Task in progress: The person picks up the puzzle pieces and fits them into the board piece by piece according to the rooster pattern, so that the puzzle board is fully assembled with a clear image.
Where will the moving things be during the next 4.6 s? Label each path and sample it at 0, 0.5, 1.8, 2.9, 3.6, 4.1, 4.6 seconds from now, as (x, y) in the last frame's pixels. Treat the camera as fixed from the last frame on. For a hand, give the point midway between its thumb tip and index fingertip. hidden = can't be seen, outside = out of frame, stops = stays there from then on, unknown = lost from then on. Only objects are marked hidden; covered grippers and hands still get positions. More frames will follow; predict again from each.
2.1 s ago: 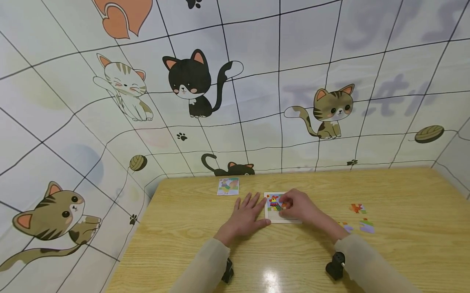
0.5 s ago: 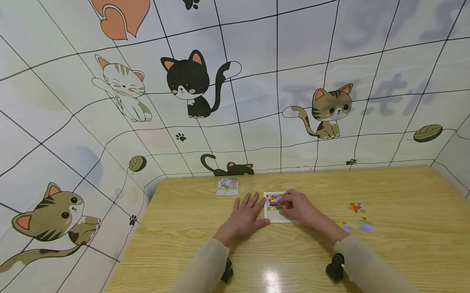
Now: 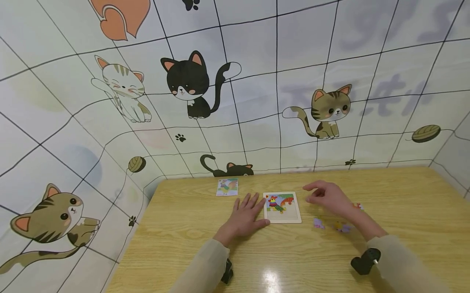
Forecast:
orange-red rooster tail puzzle piece: (358, 206) (358, 206) (356, 207) (312, 202) (291, 204) stops
right hand: (308, 194) (344, 197) (363, 208) (318, 203) (296, 204) stops

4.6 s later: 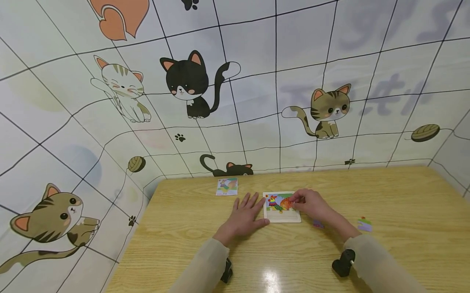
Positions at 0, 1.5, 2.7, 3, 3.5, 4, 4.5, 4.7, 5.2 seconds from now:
lavender corner puzzle piece: (317, 223) (317, 223) (317, 223) (317, 223) (318, 221) (320, 221) (315, 222) (307, 219) (288, 215)
right hand: (294, 205) (291, 207) (321, 212) (324, 219) (321, 222) (322, 223) (317, 218) (307, 214) (290, 210)

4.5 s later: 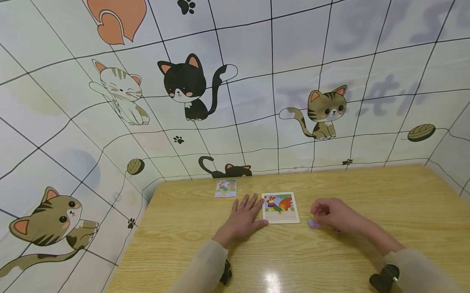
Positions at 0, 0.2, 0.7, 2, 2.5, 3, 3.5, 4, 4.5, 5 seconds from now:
lavender corner puzzle piece: (313, 222) (305, 220) (287, 216) (270, 215) stops
right hand: (315, 219) (306, 214) (289, 210) (274, 212) (274, 213) (273, 213) (273, 214) (273, 214) (285, 210) (324, 213)

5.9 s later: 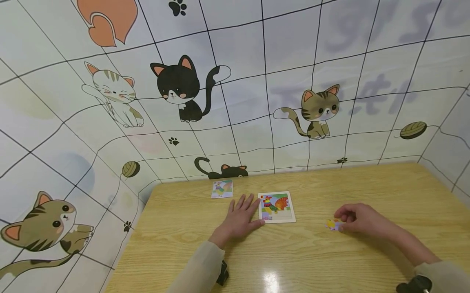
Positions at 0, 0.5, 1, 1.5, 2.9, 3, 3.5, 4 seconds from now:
yellow and lavender puzzle piece: (335, 225) (335, 224) (333, 223) (312, 217) (275, 214) stops
right hand: (339, 224) (340, 226) (340, 224) (319, 216) (282, 213) stops

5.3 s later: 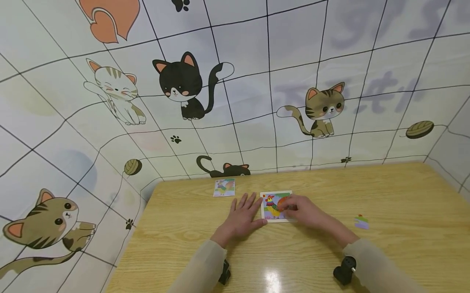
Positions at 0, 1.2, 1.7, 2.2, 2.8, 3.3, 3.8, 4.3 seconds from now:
green and lavender puzzle piece: (362, 222) (362, 222) (362, 224) (362, 223) (334, 220) (299, 214) (290, 214) (289, 215)
right hand: (284, 212) (365, 216) (364, 221) (363, 222) (335, 215) (303, 209) (292, 207) (291, 209)

